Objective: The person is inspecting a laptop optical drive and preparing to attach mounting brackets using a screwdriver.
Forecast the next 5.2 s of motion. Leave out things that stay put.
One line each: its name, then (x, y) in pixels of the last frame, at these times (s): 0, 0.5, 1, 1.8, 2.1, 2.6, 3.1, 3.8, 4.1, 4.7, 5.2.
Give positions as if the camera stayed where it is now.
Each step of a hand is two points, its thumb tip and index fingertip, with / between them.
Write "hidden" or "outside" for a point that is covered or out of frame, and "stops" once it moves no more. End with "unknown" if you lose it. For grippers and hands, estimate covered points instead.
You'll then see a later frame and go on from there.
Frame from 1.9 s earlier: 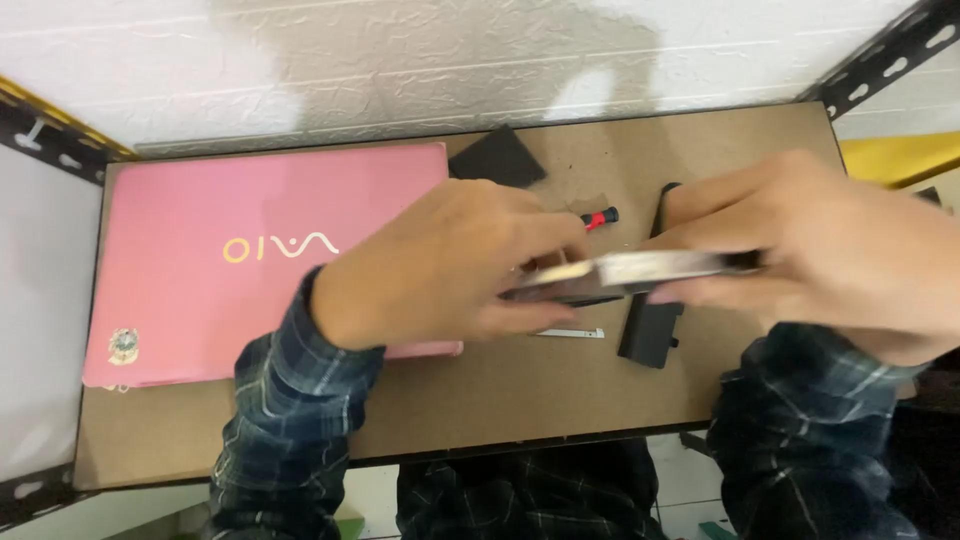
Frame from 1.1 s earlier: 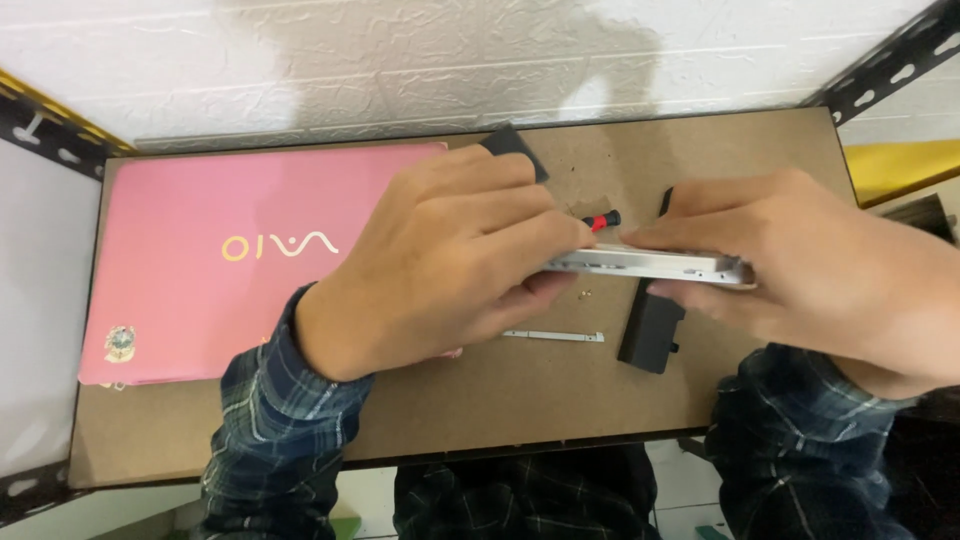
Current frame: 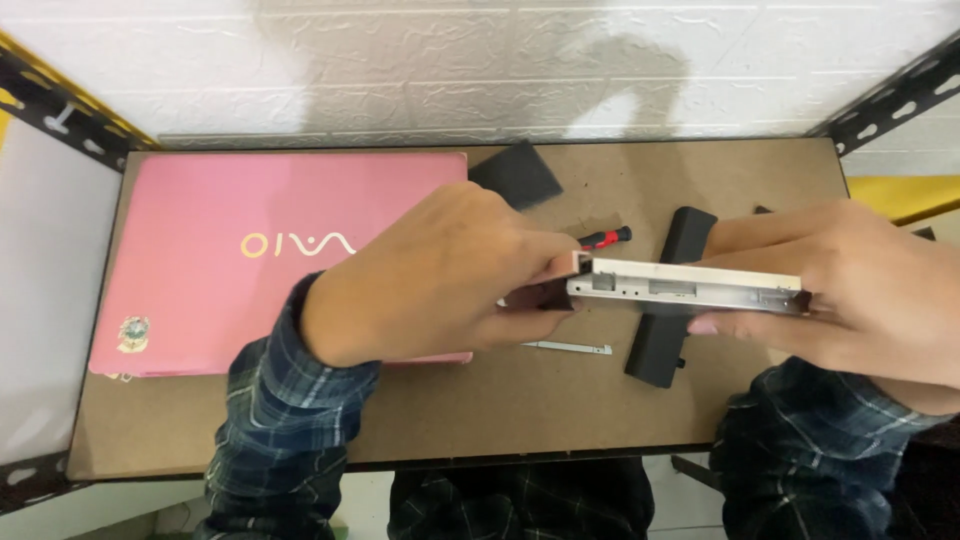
silver laptop optical drive: (682, 288) (683, 318) (683, 314) (655, 320) (650, 318) (643, 320) (653, 260) (631, 261) (661, 231) (672, 271) (685, 270)
left hand: (573, 300)/(516, 297) (582, 361)/(508, 327) (567, 337)/(532, 321) (588, 294)/(565, 306) (573, 279)/(557, 296) (555, 249)/(560, 280) (588, 301)/(601, 214) (606, 250)/(604, 197) (594, 258)/(511, 273) (569, 276)/(540, 279) (565, 238)/(537, 281)
right hand: (699, 331)/(704, 313) (727, 389)/(705, 337) (724, 373)/(649, 276) (691, 378)/(656, 323) (683, 377)/(649, 313) (673, 395)/(650, 319) (740, 251)/(694, 224) (671, 279)/(666, 183) (724, 267)/(679, 144) (786, 272)/(699, 274) (740, 259)/(671, 238)

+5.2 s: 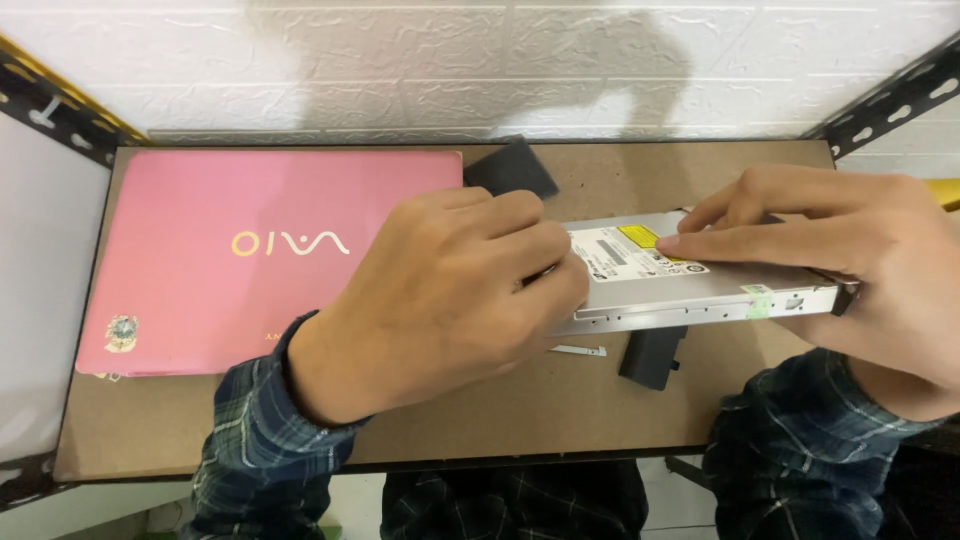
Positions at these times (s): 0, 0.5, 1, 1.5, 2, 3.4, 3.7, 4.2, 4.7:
silver laptop optical drive: (682, 276) (680, 275) (670, 276) (679, 282) (634, 284) (635, 287) (629, 275) (614, 267) (642, 250)
left hand: (562, 242)/(532, 287) (578, 266)/(522, 291) (567, 262)/(518, 294) (575, 273)/(535, 258) (555, 228)/(558, 186) (573, 277)/(580, 248) (575, 264)/(580, 243) (559, 269)/(570, 240) (557, 231)/(565, 227)
right hand: (737, 264)/(668, 243) (734, 262)/(664, 241) (721, 253)/(668, 225) (690, 317)/(664, 212) (628, 370)/(625, 294) (657, 312)/(662, 264) (654, 289)/(674, 241) (641, 278)/(673, 215) (663, 264)/(697, 242)

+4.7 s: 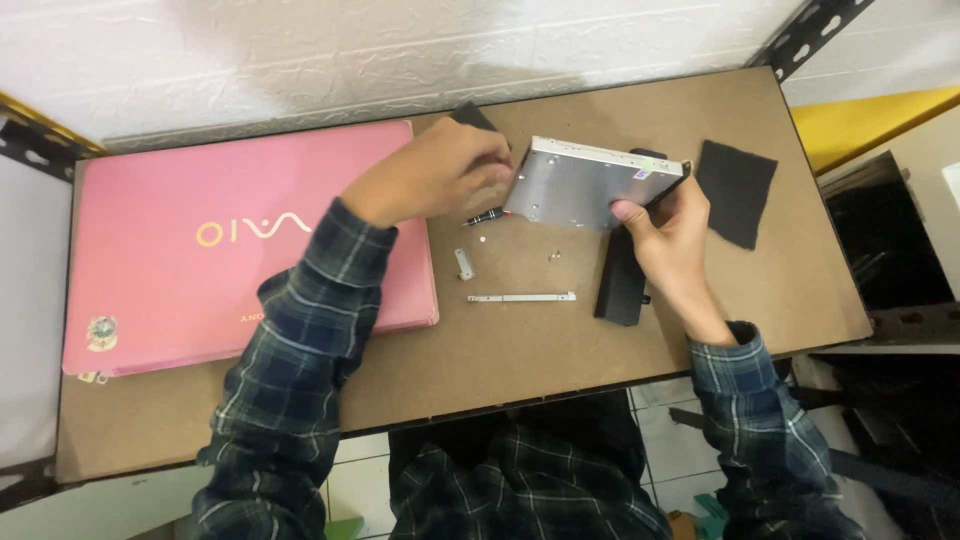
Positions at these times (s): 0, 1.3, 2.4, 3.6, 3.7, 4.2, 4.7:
silver laptop optical drive: (588, 183) (526, 191) (521, 222) (530, 208) stops
red and black screwdriver: (492, 214) (383, 57) (334, 123) (449, 153) stops
left hand: (503, 175)/(511, 172) (376, 59)/(398, 52) (382, 149)/(357, 120) (458, 233)/(468, 195) (463, 225)/(465, 198) (456, 218)/(466, 202) (457, 224)/(466, 207)
right hand: (609, 193)/(638, 167) (555, 196)/(570, 185) (549, 224)/(548, 203) (543, 217)/(553, 189) (544, 217)/(553, 188) (552, 228)/(556, 192) (559, 230)/(559, 196)

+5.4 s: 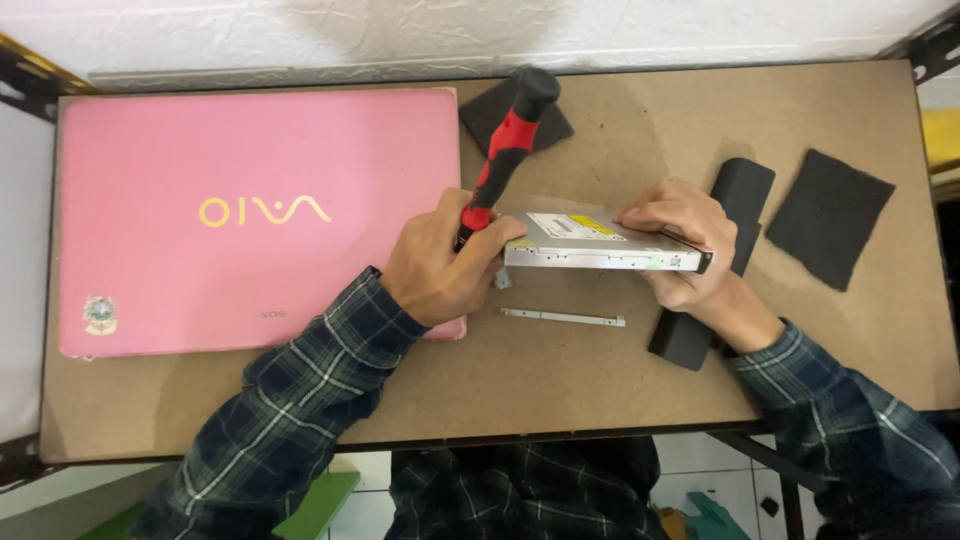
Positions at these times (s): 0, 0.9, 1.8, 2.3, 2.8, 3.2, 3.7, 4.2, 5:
silver laptop optical drive: (600, 243) (600, 243) (597, 251) (613, 277) (644, 272) (596, 255) (624, 257) (621, 254) (621, 248)
red and black screwdriver: (506, 156) (503, 157) (537, 150) (588, 227) (569, 187) (565, 218) (519, 145) (522, 166) (520, 161)
left hand: (502, 244)/(518, 225) (500, 247)/(513, 225) (526, 262)/(541, 234) (552, 293)/(561, 266) (549, 261)/(549, 239) (533, 271)/(534, 258) (535, 275)/(536, 218) (508, 245)/(528, 230) (512, 251)/(525, 227)
right hand: (625, 264)/(629, 221) (625, 268)/(629, 224) (648, 220)/(684, 159) (623, 294)/(634, 243) (662, 297)/(682, 239) (664, 241)/(730, 182) (694, 253)/(699, 233) (675, 252)/(681, 231) (672, 249)/(674, 224)

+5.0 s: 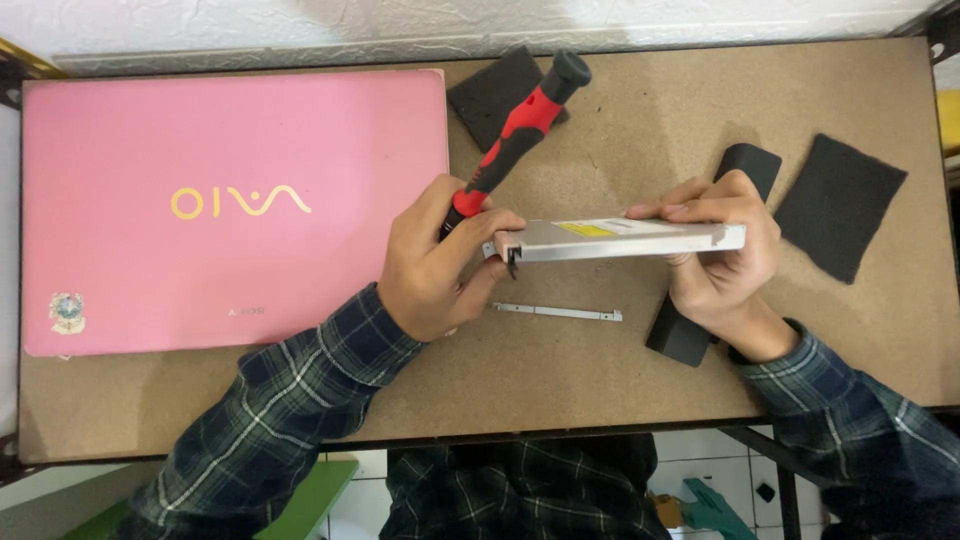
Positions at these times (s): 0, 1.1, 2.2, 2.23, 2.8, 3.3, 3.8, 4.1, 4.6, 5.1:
silver laptop optical drive: (618, 240) (578, 206) (603, 239) (602, 239) (602, 236) (602, 236) (602, 238) (600, 241) (596, 218) (576, 200)
red and black screwdriver: (510, 147) (502, 93) (410, 221) (412, 223) (380, 179) (384, 161) (388, 160) (390, 169) (389, 138) (396, 117)
left hand: (502, 244)/(515, 218) (508, 220)/(499, 224) (505, 231)/(529, 212) (508, 234)/(527, 214) (478, 215)/(510, 209) (473, 217)/(510, 208) (474, 209)/(510, 206) (476, 216)/(508, 209) (518, 245)/(501, 213) (493, 207)/(510, 175)
right hand: (672, 241)/(675, 215) (647, 202)/(651, 160) (648, 198)/(610, 184) (660, 198)/(614, 184) (647, 233)/(644, 208) (651, 255)/(648, 222) (647, 250)/(649, 230) (647, 243)/(644, 218) (658, 236)/(643, 215) (640, 230)/(630, 191)

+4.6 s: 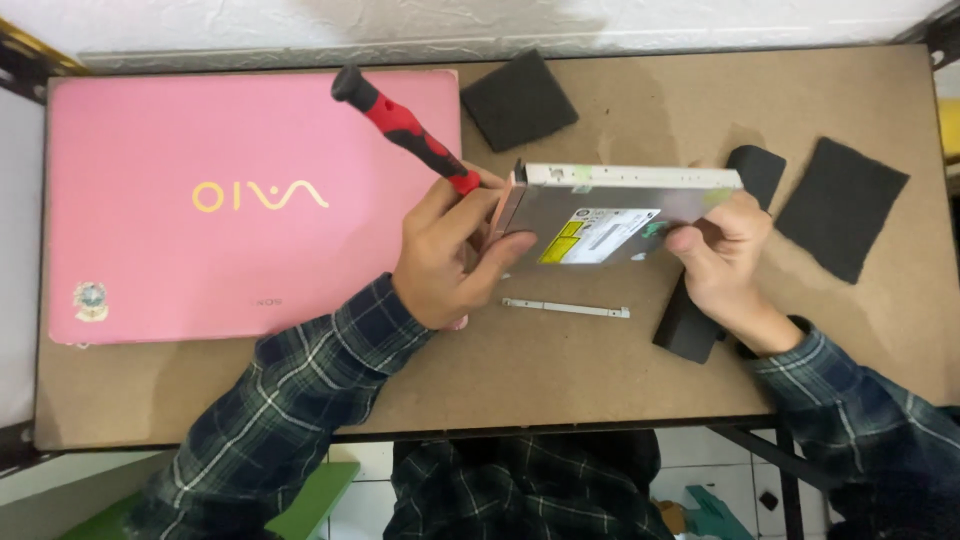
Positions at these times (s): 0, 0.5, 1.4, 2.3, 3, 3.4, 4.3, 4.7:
silver laptop optical drive: (607, 213) (587, 196) (633, 253) (646, 247) (601, 166) (621, 237) (615, 258) (619, 266)
red and black screwdriver: (410, 132) (416, 113) (414, 204) (406, 181) (407, 133) (437, 140) (439, 165) (445, 183)
left hand: (532, 237)/(515, 207) (507, 202)/(523, 171) (537, 257)/(539, 231) (525, 237)/(524, 140) (526, 227)/(534, 188) (532, 244)/(532, 231) (524, 246)/(542, 228) (527, 248)/(546, 235)
right hand: (668, 232)/(652, 213) (649, 226)/(640, 189) (642, 225)/(664, 174) (738, 193)/(699, 217) (735, 213)/(723, 139) (644, 257)/(653, 196) (662, 283)/(653, 226) (662, 293)/(653, 225)

